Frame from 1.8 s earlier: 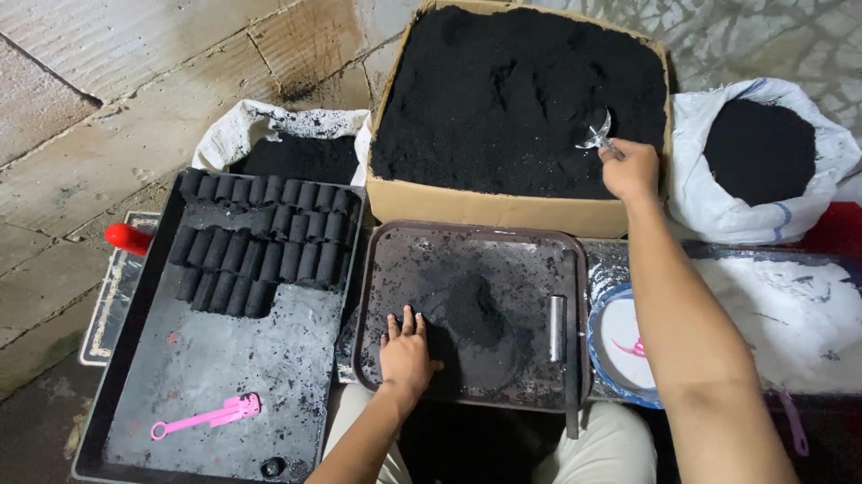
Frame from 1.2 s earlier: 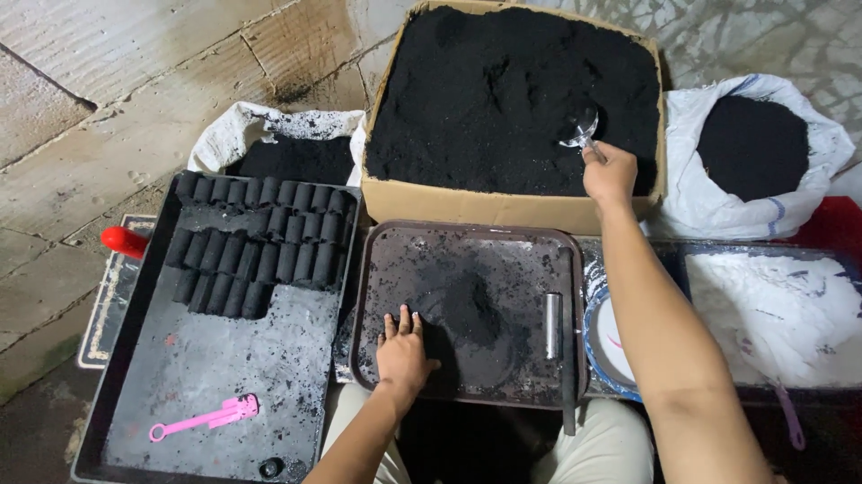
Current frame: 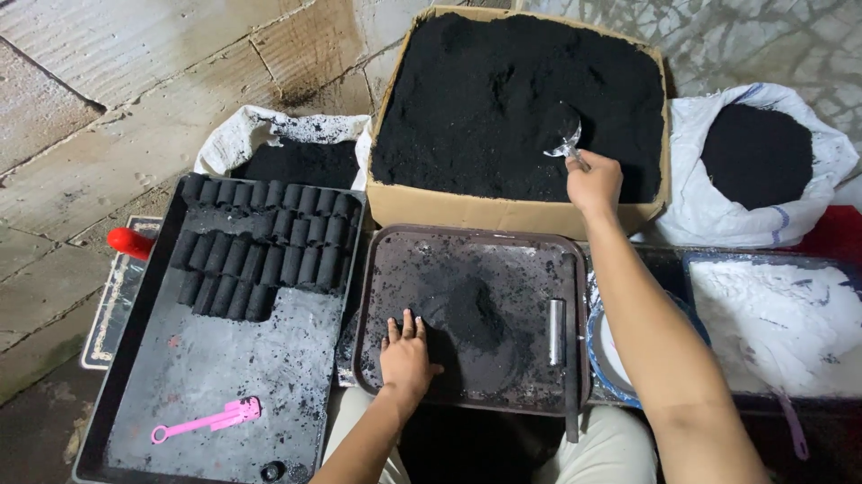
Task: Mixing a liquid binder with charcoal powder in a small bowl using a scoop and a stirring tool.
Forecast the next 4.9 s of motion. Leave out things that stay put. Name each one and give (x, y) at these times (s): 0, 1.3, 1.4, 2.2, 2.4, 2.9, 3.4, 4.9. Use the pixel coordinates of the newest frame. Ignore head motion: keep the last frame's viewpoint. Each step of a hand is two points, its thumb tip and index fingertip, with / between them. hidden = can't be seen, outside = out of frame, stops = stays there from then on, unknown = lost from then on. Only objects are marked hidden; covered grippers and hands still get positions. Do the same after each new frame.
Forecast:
metal scoop: (567, 141) (568, 230) (555, 266) (524, 341) stops
right hand: (567, 158)/(573, 153) (594, 263)/(600, 249) (581, 303)/(584, 287) (538, 367)/(542, 352) (538, 367)/(541, 352) (541, 374)/(545, 359) stops

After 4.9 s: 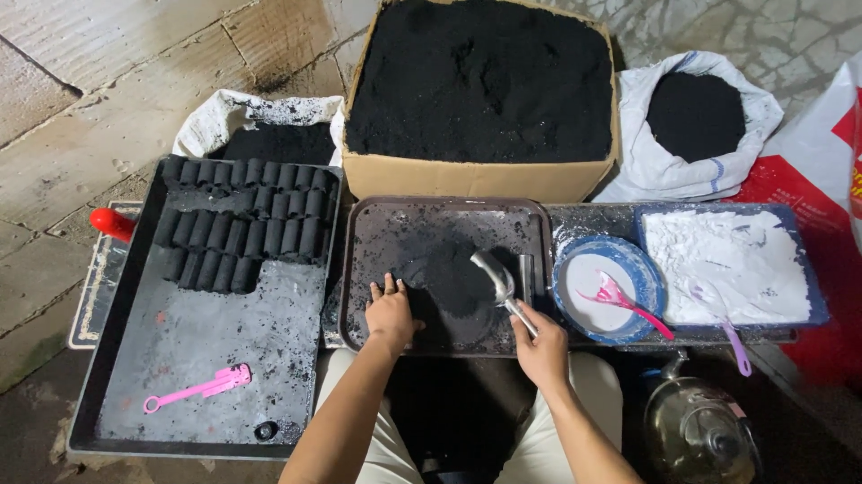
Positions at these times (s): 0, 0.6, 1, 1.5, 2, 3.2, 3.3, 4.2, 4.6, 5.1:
metal scoop: (498, 285) (494, 285) (495, 288) (482, 290) (487, 286) (542, 146) (532, 137) (494, 107) (494, 107) (510, 88)
right hand: (511, 317)/(516, 302) (510, 317)/(515, 303) (510, 319)/(514, 305) (504, 323)/(503, 304) (509, 322)/(506, 302) (556, 159)/(564, 157) (549, 150)/(554, 149) (500, 117)/(503, 114) (500, 119)/(503, 115) (518, 111)/(524, 108)

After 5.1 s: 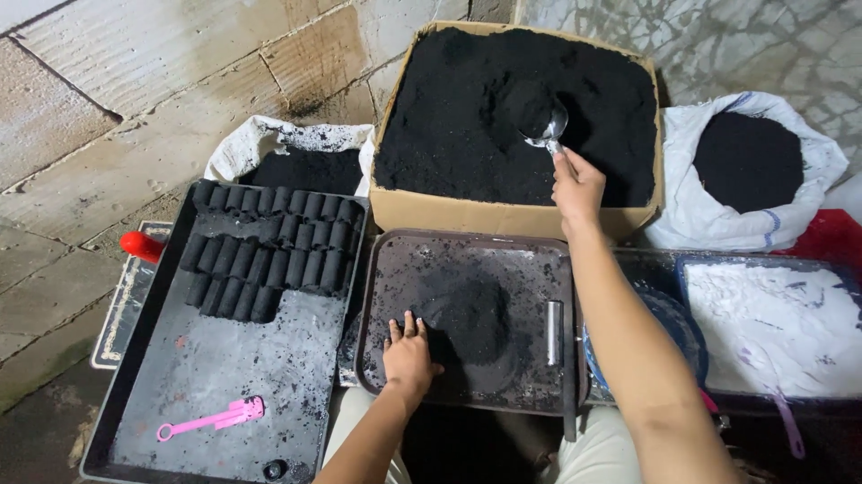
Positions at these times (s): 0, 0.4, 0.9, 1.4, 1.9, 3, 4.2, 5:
metal scoop: (547, 130) (570, 162) (540, 303) (505, 347) (522, 351) (522, 346) (513, 332) (520, 322)
right hand: (555, 155)/(561, 151) (585, 191)/(591, 183) (565, 330)/(571, 315) (523, 371)/(526, 356) (533, 377)/(535, 362) (537, 375)/(536, 357) (534, 362)/(532, 343) (537, 355)/(537, 335)

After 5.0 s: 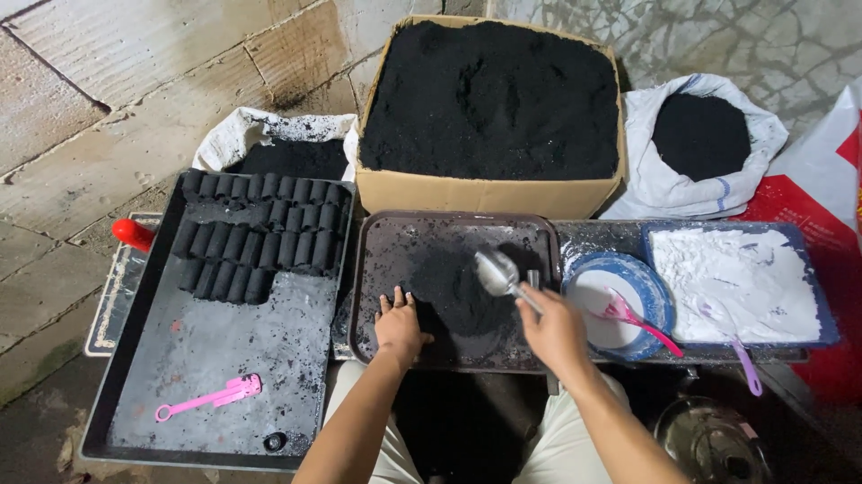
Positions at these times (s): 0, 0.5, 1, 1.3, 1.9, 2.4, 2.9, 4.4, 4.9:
metal scoop: (501, 277) (537, 185) (512, 157) (498, 148) (492, 134) (482, 128) (510, 116) (503, 308) (504, 305)
right hand: (517, 305)/(517, 288) (555, 207)/(561, 203) (527, 167)/(531, 167) (508, 160)/(512, 160) (498, 147)/(505, 145) (488, 139)/(494, 137) (520, 139)/(526, 137) (524, 324)/(525, 312) (525, 327)/(526, 313)

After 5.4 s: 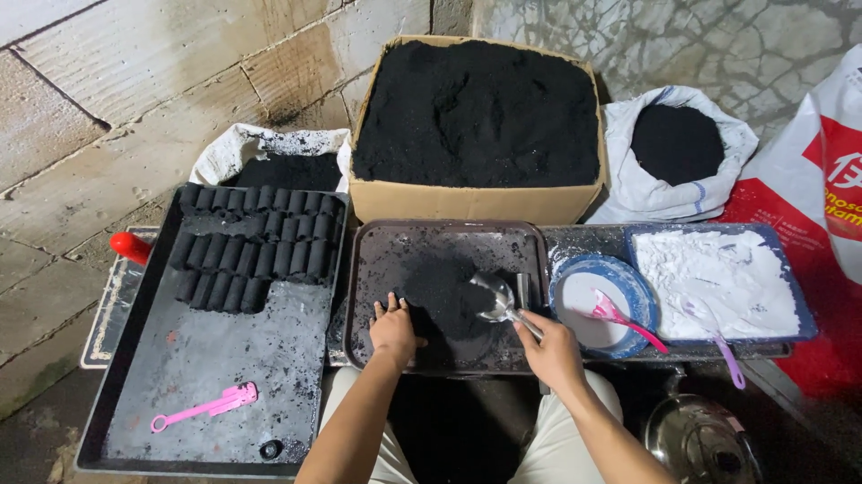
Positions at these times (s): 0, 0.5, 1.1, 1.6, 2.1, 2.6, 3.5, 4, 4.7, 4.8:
metal scoop: (498, 304) (510, 305) (508, 305) (508, 303) (544, 175) (526, 151) (540, 145) (542, 182) (490, 300) (497, 295)
right hand: (519, 324)/(520, 313) (526, 327)/(528, 316) (524, 327)/(526, 315) (524, 327)/(527, 313) (560, 191)/(570, 188) (533, 159)/(541, 159) (545, 159)/(553, 162) (562, 209)/(569, 205) (509, 320)/(508, 310) (516, 318)/(517, 310)

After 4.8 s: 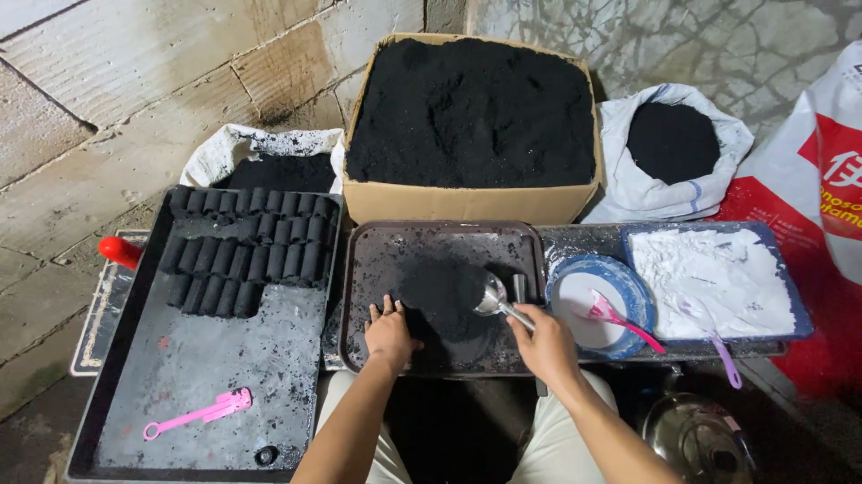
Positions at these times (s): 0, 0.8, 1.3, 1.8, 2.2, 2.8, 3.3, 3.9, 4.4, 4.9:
metal scoop: (493, 297) (494, 307) (504, 304) (529, 263) (552, 169) (518, 156) stops
left hand: (422, 348)/(398, 305) (421, 348)/(396, 301) (421, 348)/(396, 301) (422, 347)/(398, 305) (422, 348)/(397, 306) (419, 351)/(397, 304) (420, 349)/(397, 303) (422, 348)/(398, 304) (421, 347)/(398, 304) (415, 323)/(411, 321)
right hand: (513, 321)/(514, 312) (514, 336)/(515, 320) (520, 333)/(520, 316) (538, 293)/(547, 285) (567, 173)/(576, 172) (525, 153)/(534, 156) (541, 148)/(551, 143) (499, 282)/(505, 279) (537, 351)/(547, 356) (630, 359)/(632, 366)

